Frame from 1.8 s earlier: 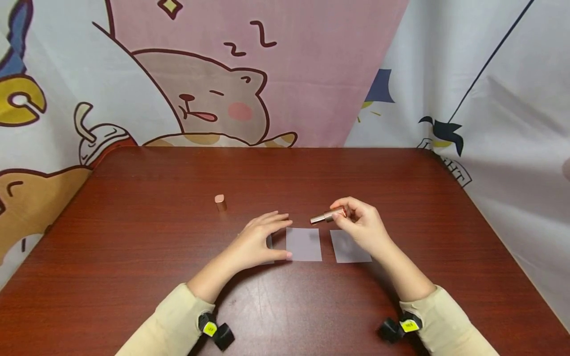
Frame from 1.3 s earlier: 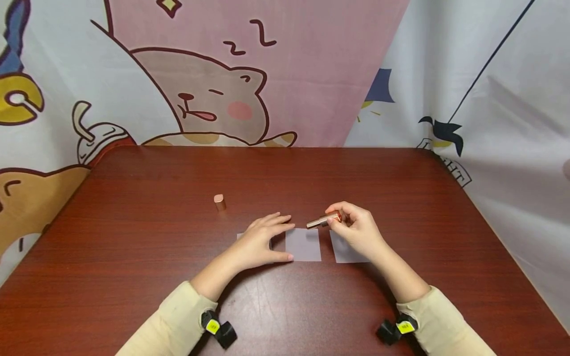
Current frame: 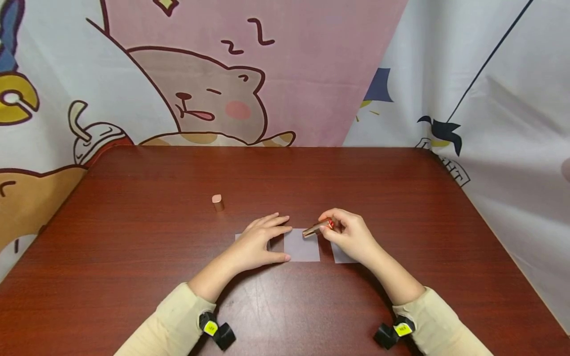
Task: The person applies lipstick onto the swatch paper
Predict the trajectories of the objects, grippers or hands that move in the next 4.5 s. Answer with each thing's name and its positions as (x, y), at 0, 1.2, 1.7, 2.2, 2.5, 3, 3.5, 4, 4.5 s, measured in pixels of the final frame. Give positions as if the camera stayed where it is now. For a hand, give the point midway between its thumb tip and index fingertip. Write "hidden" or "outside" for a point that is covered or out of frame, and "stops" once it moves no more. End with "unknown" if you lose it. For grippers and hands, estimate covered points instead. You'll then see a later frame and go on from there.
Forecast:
rose-gold tube of red lipstick: (319, 227) (319, 232) (319, 236) (319, 238) (319, 239) (319, 237) (321, 234) (326, 227) (331, 224)
right hand: (327, 226) (324, 234) (326, 238) (327, 239) (327, 239) (327, 237) (329, 233) (335, 226) (340, 222)

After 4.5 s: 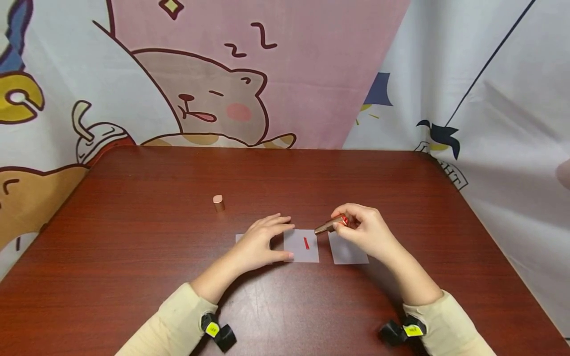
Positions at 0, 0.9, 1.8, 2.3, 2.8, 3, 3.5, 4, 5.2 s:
rose-gold tube of red lipstick: (331, 224) (350, 224) (365, 222) (365, 222) (362, 226) (362, 227) (361, 229) (361, 230) (364, 239)
left hand: (300, 242) (322, 244) (341, 244) stops
right hand: (340, 223) (360, 222) (375, 221) (375, 222) (372, 224) (370, 225) (368, 227) (367, 230) (371, 239)

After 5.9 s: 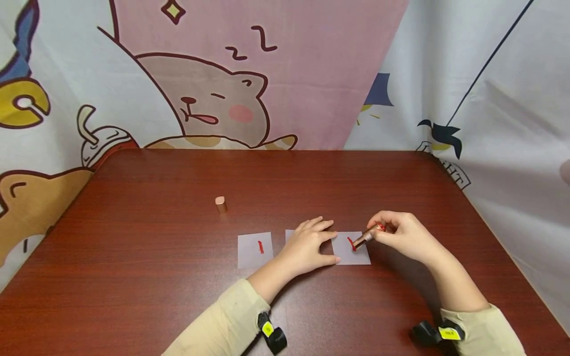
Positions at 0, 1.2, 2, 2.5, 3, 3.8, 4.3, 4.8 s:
rose-gold tube of red lipstick: (369, 235) (371, 221) (376, 211) (376, 211) (378, 208) (373, 195) (361, 188) (349, 185)
left hand: (346, 247) (345, 244) (340, 227) (334, 213) (329, 202) (319, 186) (318, 182) (317, 180)
right hand: (377, 232) (384, 217) (391, 208) (392, 207) (394, 206) (389, 194) (377, 187) (364, 183)

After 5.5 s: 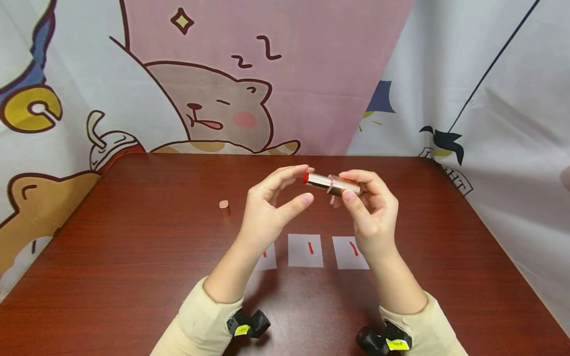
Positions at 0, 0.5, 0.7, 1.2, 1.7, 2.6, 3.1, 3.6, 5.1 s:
rose-gold tube of red lipstick: (332, 184) (323, 184) (321, 184) (317, 188) (312, 190) stops
right hand: (349, 183) (341, 183) (338, 184) (333, 188) (326, 193) (322, 194) (321, 195) stops

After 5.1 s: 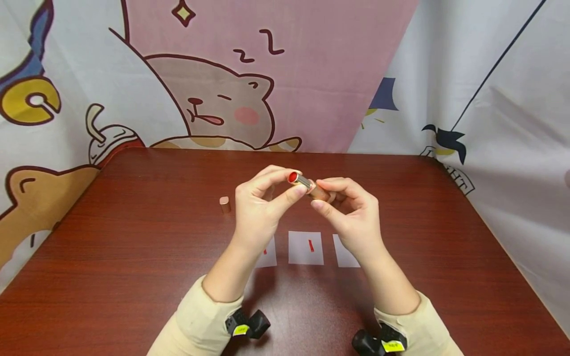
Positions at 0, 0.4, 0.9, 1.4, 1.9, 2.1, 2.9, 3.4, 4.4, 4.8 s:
left hand: (309, 182) (309, 181) (308, 181) (309, 182) (308, 182) (308, 181) (308, 181) (308, 181) (284, 171) (261, 164)

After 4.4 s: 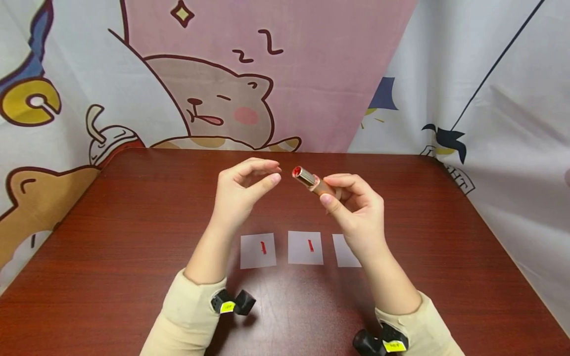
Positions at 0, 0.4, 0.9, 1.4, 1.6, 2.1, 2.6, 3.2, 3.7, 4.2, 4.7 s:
rose-gold lipstick cap: (224, 205) (224, 205) (224, 205) (224, 205) (224, 205) (224, 205) (224, 205) (224, 204) (224, 205) (227, 200) (231, 188)
left hand: (283, 171) (260, 164) (245, 166) (240, 176) (239, 180) (237, 190) (235, 197) (233, 201) (233, 202) (236, 197) (239, 184)

